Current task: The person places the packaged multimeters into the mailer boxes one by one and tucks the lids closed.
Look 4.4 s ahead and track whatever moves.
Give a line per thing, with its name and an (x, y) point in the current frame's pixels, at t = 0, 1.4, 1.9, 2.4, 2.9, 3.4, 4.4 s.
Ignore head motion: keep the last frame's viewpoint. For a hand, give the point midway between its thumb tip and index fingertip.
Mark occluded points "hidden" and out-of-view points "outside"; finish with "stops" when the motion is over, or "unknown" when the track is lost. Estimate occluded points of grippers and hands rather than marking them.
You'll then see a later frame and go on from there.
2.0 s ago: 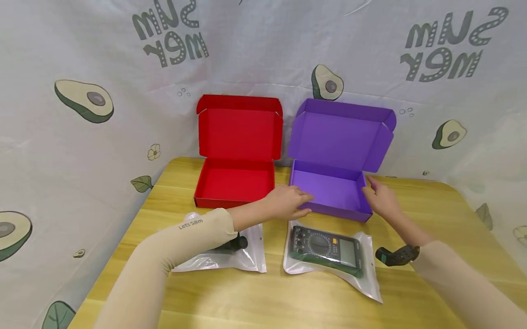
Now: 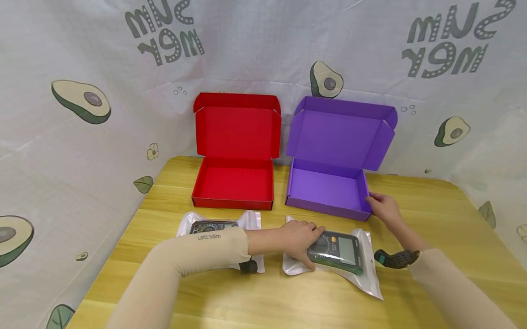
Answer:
bagged green multimeter: (327, 249) (327, 220) (326, 196) (326, 182) stops
left hand: (331, 250) (329, 219) (330, 196) (330, 182) stops

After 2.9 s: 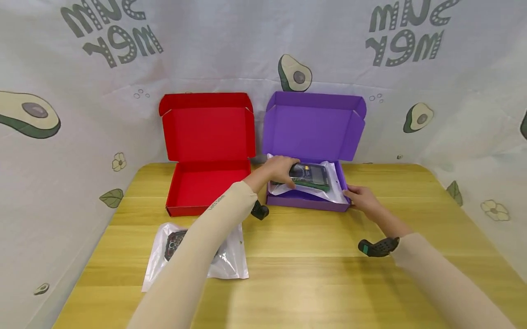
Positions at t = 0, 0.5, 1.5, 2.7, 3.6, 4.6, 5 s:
left hand: (309, 175) (309, 178) (308, 179) (277, 135) (280, 141) (278, 138) (271, 140)
right hand: (354, 189) (355, 189) (356, 189) (364, 143) (359, 148) (368, 151) (377, 155)

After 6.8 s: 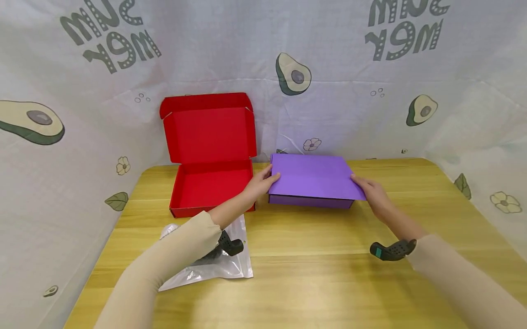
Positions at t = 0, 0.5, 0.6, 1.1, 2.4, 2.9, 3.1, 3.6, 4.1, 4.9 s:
left hand: (286, 169) (284, 180) (284, 181) (284, 183) (281, 193) (279, 183) stops
right hand: (364, 176) (359, 187) (359, 188) (359, 190) (363, 204) (353, 197) (351, 198) (355, 199) stops

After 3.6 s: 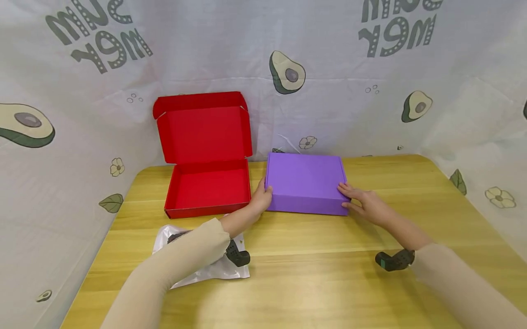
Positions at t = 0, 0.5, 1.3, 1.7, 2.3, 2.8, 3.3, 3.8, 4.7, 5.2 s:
left hand: (277, 181) (277, 180) (277, 181) (278, 180) (278, 180) (277, 180) (277, 181) (290, 188) (277, 196) (281, 191)
right hand: (351, 197) (351, 198) (352, 201) (353, 202) (352, 201) (351, 199) (353, 182) stops

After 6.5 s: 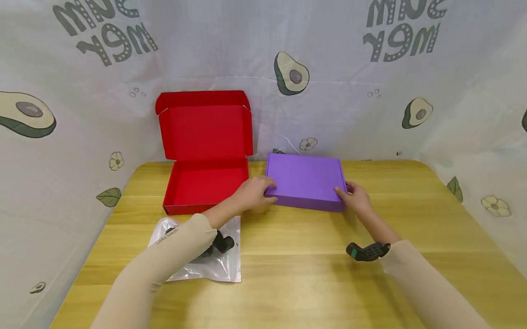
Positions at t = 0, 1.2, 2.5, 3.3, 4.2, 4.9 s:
bagged black multimeter: (199, 257) (199, 257) (186, 244) (187, 244) (186, 222) (196, 182)
left hand: (285, 192) (231, 189) (207, 245) (205, 247) (202, 223) (211, 184)
right hand: (353, 185) (279, 174) (257, 188) stops

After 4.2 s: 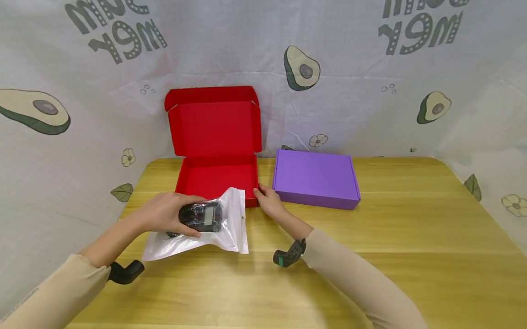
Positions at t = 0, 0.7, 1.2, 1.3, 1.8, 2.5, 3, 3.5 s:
bagged black multimeter: (196, 220) (205, 180) (210, 177) (211, 177) (217, 181) stops
left hand: (212, 220) (220, 181) (226, 178) (227, 177) (231, 181) (201, 151) (183, 140) (189, 143)
right hand: (265, 186) (264, 186) (265, 186) (265, 187) (265, 187) (266, 176) (267, 142) (260, 148)

